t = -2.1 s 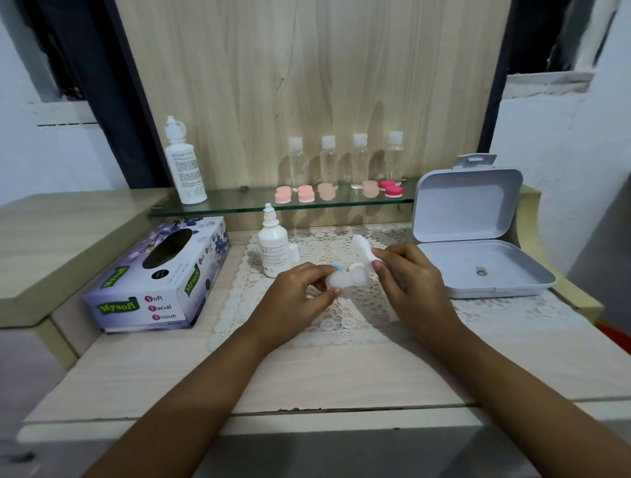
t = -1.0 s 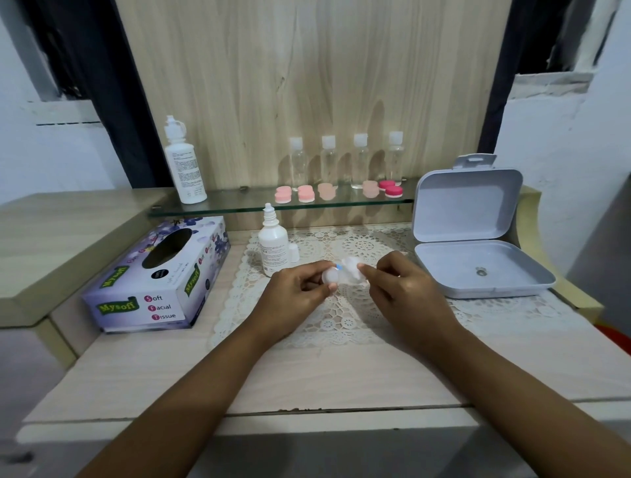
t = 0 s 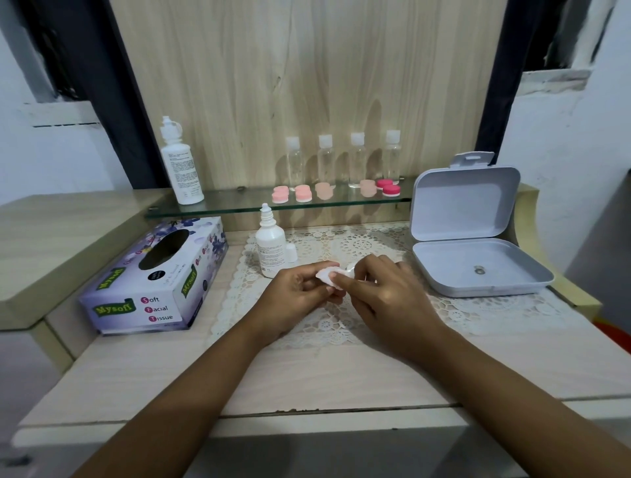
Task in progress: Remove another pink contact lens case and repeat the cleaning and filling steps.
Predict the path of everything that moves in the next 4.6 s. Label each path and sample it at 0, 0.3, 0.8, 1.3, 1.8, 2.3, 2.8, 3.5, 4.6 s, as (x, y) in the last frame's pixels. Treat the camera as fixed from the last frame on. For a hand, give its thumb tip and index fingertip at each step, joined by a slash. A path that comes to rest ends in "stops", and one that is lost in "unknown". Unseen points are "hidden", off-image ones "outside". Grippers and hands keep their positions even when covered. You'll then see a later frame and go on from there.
white tissue: (332, 275) (332, 272) (339, 272) (337, 271) (346, 271) (366, 283) (368, 284) (371, 288) (380, 270)
clear contact lens case base: (333, 277) (334, 276) (332, 273) (332, 271) (333, 270) (335, 268) (341, 277) (338, 288) (334, 291)
left hand: (333, 289)/(343, 264) (336, 287)/(347, 270) (329, 282)/(337, 254) (330, 279)/(337, 254) (328, 276)/(335, 255) (331, 278)/(337, 254) (331, 275)/(336, 256) (324, 288)/(331, 268) (310, 307)/(307, 275)
right hand: (357, 283)/(334, 269) (358, 280)/(339, 266) (361, 283)/(340, 268) (370, 280)/(349, 265) (371, 278)/(352, 263) (359, 270)/(351, 256) (363, 276)/(358, 265) (376, 294)/(364, 289) (377, 272)/(375, 266)

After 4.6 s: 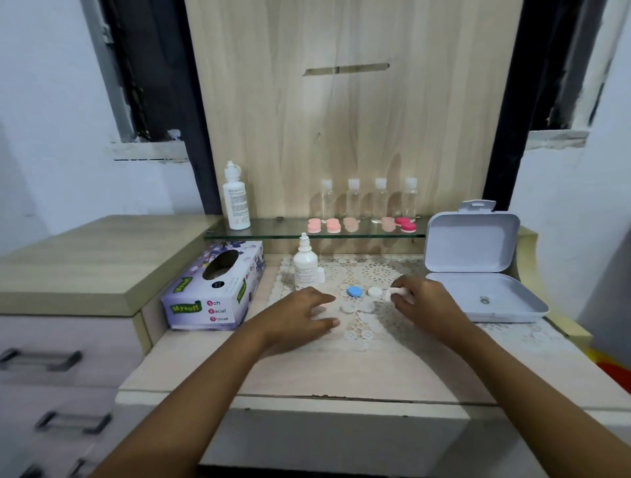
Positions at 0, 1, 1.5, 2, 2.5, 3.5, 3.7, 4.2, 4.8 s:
white tissue: (397, 294) (62, 428) outside outside outside hidden hidden hidden hidden
left hand: (338, 319)/(335, 293) outside/(22, 452) outside outside outside (227, 310)/(221, 271) (302, 302)/(297, 264) (365, 313)/(362, 285) (354, 305)/(352, 297)
right hand: (395, 294)/(393, 290) (44, 437)/(42, 426) outside outside outside (244, 301)/(237, 265) (318, 291)/(314, 258) (398, 311)/(394, 286) (364, 308)/(367, 298)

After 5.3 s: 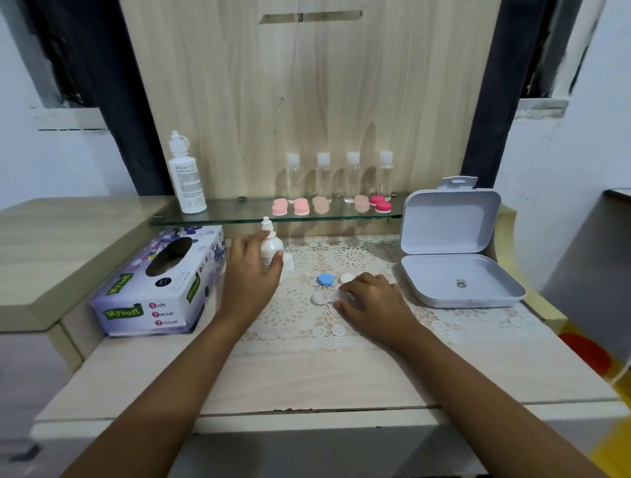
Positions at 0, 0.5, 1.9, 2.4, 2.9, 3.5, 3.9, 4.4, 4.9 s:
small white solution bottle: (271, 252) (270, 256) (293, 283) (292, 283) (293, 282) (305, 280) (310, 279) stops
left hand: (278, 252)/(267, 231) (282, 260)/(265, 245) (274, 293)/(289, 268) (272, 290)/(292, 266) (276, 286)/(292, 265) (295, 296)/(304, 265) (295, 289)/(308, 266) stops

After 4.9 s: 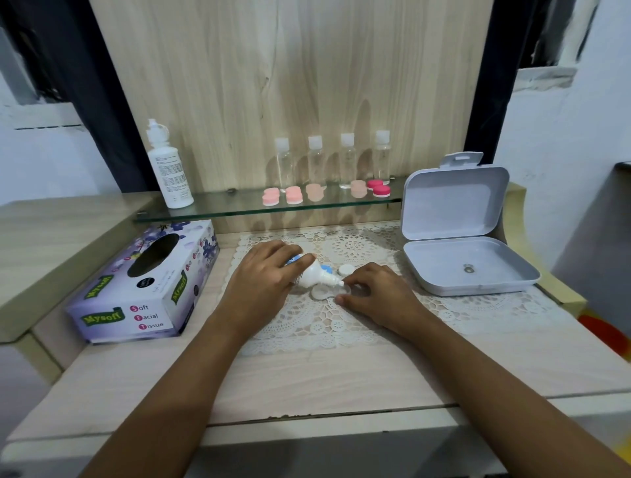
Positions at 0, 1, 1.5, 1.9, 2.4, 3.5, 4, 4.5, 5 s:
blue lens case cap: (325, 269) (325, 269) (325, 269) (327, 273) (324, 267) (320, 290) stops
small white solution bottle: (306, 271) (264, 251) stops
left hand: (289, 282)/(306, 256) (279, 252)/(253, 233) (281, 243)/(251, 213) (325, 259)/(316, 248) (332, 270)/(324, 269) (325, 295)/(326, 283) (331, 293)/(323, 289) (337, 296)/(323, 280) (332, 296)/(322, 287)

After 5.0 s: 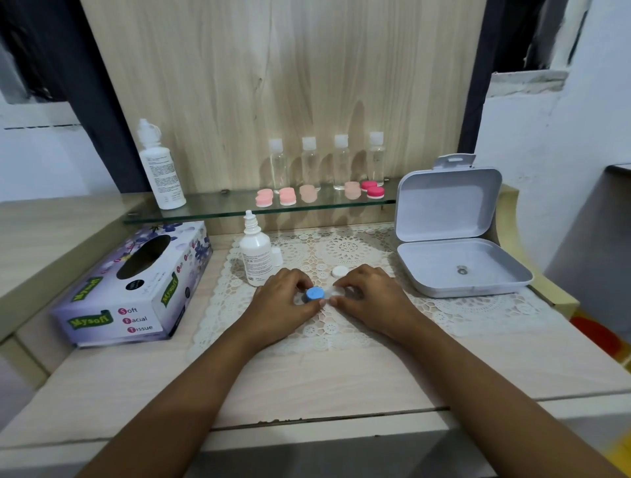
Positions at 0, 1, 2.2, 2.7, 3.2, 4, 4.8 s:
white lens case cap: (339, 271) (339, 271) (343, 279) (336, 288) stops
right hand: (327, 296)/(331, 281) (328, 293)/(330, 280) (346, 281)/(344, 277) (337, 289)/(331, 277) (327, 296)/(336, 283) (336, 295)/(331, 273) (333, 295)/(332, 275)

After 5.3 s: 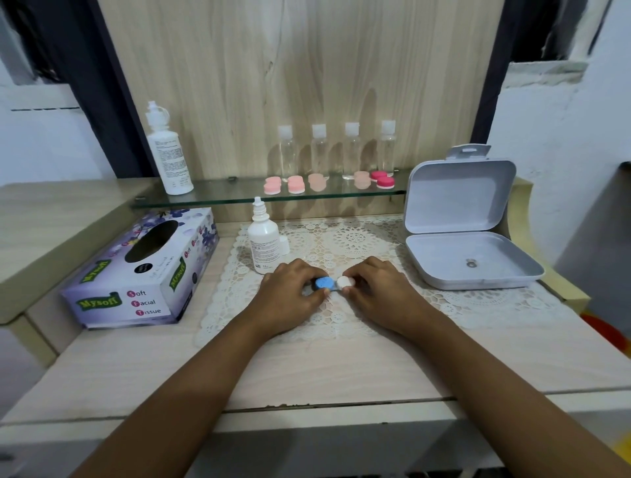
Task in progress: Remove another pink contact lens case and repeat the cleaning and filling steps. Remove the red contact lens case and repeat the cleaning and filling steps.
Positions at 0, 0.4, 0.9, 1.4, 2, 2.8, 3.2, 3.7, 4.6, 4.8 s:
clear contact lens case base: (335, 285) (344, 266) (349, 190) (341, 182) stops
blue lens case cap: (324, 283) (335, 259) (343, 184) (339, 177) stops
white lens case cap: (345, 282) (355, 266) (354, 192) (342, 184) stops
pale pink contact lens case: (362, 179) (362, 179) (362, 179) hidden hidden (361, 178) (360, 181) (334, 280) stops
left hand: (329, 285)/(331, 273) (331, 285)/(325, 260) (330, 284)/(325, 263) (332, 284)/(327, 262) (331, 284)/(328, 262) (331, 285)/(325, 263) (330, 284)/(326, 264) (326, 284)/(330, 255) (335, 285)/(326, 278) (335, 284)/(330, 258)
right hand: (340, 285)/(341, 274) (350, 267)/(352, 259) (349, 189)/(358, 195) (342, 180)/(356, 181) (334, 177)/(353, 178) (370, 181)/(374, 182) (360, 184)/(372, 177) (347, 282)/(340, 269) (338, 287)/(340, 283) (339, 286)/(339, 284)

